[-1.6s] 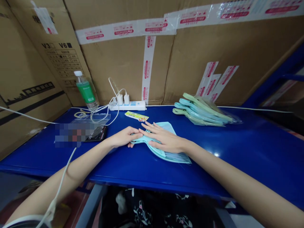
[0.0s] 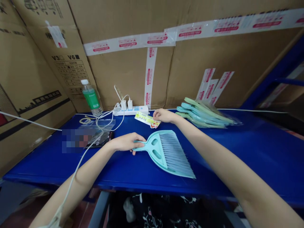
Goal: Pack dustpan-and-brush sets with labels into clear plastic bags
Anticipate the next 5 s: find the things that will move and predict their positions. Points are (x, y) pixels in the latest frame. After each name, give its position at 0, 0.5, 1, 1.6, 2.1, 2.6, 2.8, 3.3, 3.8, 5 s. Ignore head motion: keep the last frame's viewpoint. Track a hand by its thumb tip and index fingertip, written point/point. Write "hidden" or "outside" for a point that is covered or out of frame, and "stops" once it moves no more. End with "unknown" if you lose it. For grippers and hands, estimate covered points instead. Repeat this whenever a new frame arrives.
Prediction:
light blue dustpan-and-brush set: (165, 152) (164, 152) (163, 151) (164, 151) (165, 151) (169, 150) (170, 150) (178, 144) (186, 135) (195, 145)
yellow printed label card: (147, 120) (172, 135) (177, 142) (176, 151) (176, 150) (181, 152) (179, 151) (187, 143) (197, 136) (206, 144)
clear plastic bag: (89, 132) (89, 132) (89, 132) (89, 132) (89, 132) (89, 132) (90, 136) (89, 138) (127, 136) (147, 141)
left hand: (146, 147)/(146, 150) (147, 145)/(145, 146) (147, 145)/(146, 146) (147, 145)/(146, 147) (148, 145)/(146, 148) (126, 121)/(125, 124) (113, 127)/(111, 127) (116, 132)/(120, 132) (143, 154)/(154, 156) (156, 153)/(155, 153)
right hand: (152, 120)/(150, 120) (174, 134)/(166, 134) (185, 141)/(170, 140) (176, 148)/(166, 138) (172, 145)/(164, 131) (167, 130)/(164, 134) (168, 128)/(168, 133) (177, 122)/(178, 126) (186, 116)/(188, 120) (188, 123)/(193, 128)

